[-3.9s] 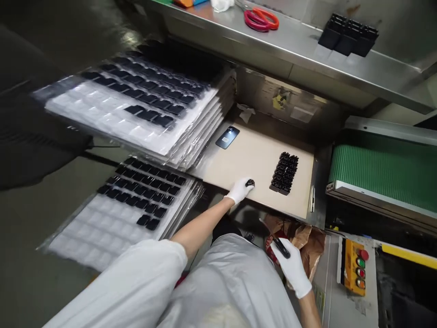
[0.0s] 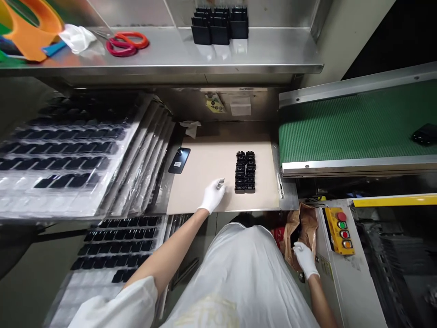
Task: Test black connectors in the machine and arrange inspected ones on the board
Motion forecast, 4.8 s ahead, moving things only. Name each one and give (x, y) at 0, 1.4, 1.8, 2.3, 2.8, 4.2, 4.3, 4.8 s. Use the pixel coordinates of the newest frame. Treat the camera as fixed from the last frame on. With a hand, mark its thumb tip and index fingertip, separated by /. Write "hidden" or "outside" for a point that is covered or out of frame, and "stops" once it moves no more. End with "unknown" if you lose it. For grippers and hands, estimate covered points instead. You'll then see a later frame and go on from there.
black plastic connector: hidden (427, 131) outside (436, 138) outside (185, 168) stops
black plastic connector: hidden outside outside (433, 100) (386, 117) (166, 163) (166, 163) (158, 159)

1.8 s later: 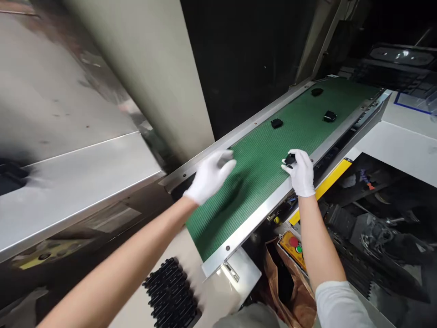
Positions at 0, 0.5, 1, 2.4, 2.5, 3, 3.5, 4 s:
black plastic connector: (290, 160) (284, 164) (286, 163) hidden hidden outside hidden hidden
black plastic connector: (277, 123) (263, 146) (235, 196) hidden hidden hidden hidden hidden
left hand: (234, 162)/(232, 155) (277, 131)/(278, 124) (242, 205)/(231, 188) outside outside unknown
right hand: (294, 154)/(290, 152) (282, 167)/(286, 149) (281, 170)/(285, 154) unknown

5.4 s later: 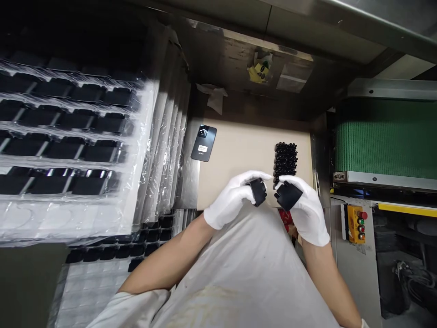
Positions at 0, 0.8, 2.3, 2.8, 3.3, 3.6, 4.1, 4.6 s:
black plastic connector: (287, 195) (288, 207) (293, 197) (303, 145) (292, 140) stops
black plastic connector: (257, 191) (257, 204) (263, 199) (275, 176) (273, 168) (267, 171) (264, 185) (249, 194)
slim utility knife: (318, 184) (318, 184) (318, 184) hidden hidden hidden (318, 180) (297, 198)
left hand: (257, 199)/(272, 180) (267, 220)/(270, 199) (280, 216)/(279, 201) (291, 186)/(283, 176) (289, 180)/(279, 168) (281, 179)/(271, 165) (279, 200)/(272, 181) (263, 207)/(260, 187)
right hand: (285, 199)/(280, 180) (269, 212)/(272, 200) (292, 201)/(281, 193) (308, 141)/(300, 136) (291, 140)/(287, 134) (307, 151)/(305, 144) (314, 180)/(315, 179) (298, 191)/(291, 188)

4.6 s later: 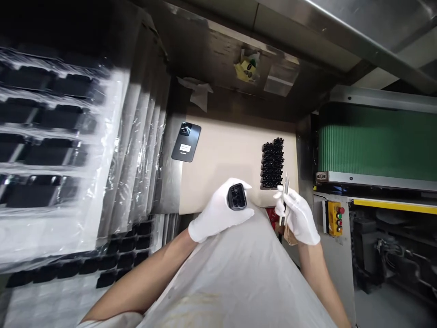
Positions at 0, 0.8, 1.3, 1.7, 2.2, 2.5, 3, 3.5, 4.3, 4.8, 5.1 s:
black plastic connector: (237, 197) (239, 207) (242, 209) (243, 209) (246, 218) (246, 218) (263, 224) (299, 256) (348, 290) (285, 245) (305, 242)
slim utility knife: (284, 200) (261, 215) (266, 217) (271, 220) (253, 225) (257, 225) (273, 232) hidden hidden hidden (324, 250)
left hand: (251, 210)/(248, 190) (248, 222)/(248, 200) (250, 223)/(252, 201) (252, 224)/(253, 201) (253, 228)/(251, 214) (255, 226)/(253, 215) (262, 224)/(266, 224) (297, 260)/(297, 258) (361, 319)/(351, 292) (291, 253)/(284, 248) (307, 231)/(305, 239)
right hand: (286, 193)/(279, 189) (264, 224)/(256, 218) (267, 223)/(259, 210) (272, 224)/(262, 210) (261, 225)/(270, 228) (261, 227)/(270, 231) (266, 230)/(270, 241) (303, 262)/(295, 271) (351, 286)/(332, 283) (328, 270)/(324, 281) (313, 246)/(304, 243)

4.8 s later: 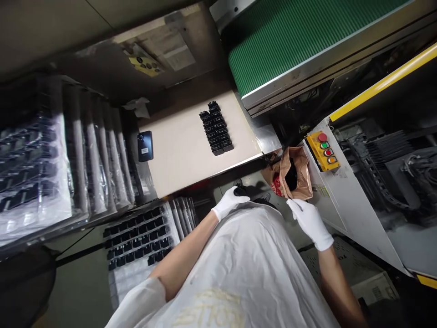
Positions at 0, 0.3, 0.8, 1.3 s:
black plastic connector: (241, 192) (223, 174) (179, 107) (202, 106)
slim utility knife: hidden (273, 181) (261, 133) (262, 134)
left hand: (250, 198)/(242, 196) (219, 162)/(226, 171) (186, 108)/(183, 101) (202, 104)/(205, 101)
right hand: (287, 199)/(292, 214) (274, 183)/(272, 186) (263, 136)/(263, 134) (261, 135)/(263, 140)

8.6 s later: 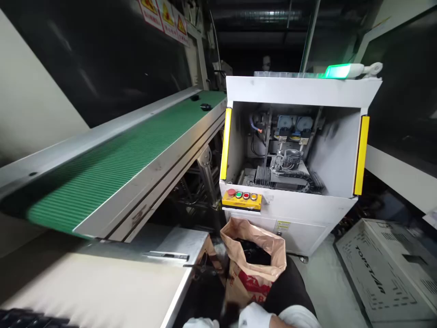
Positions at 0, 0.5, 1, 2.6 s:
right hand: (218, 327)/(221, 321) (260, 308)/(256, 293) (304, 153)/(306, 156) unknown

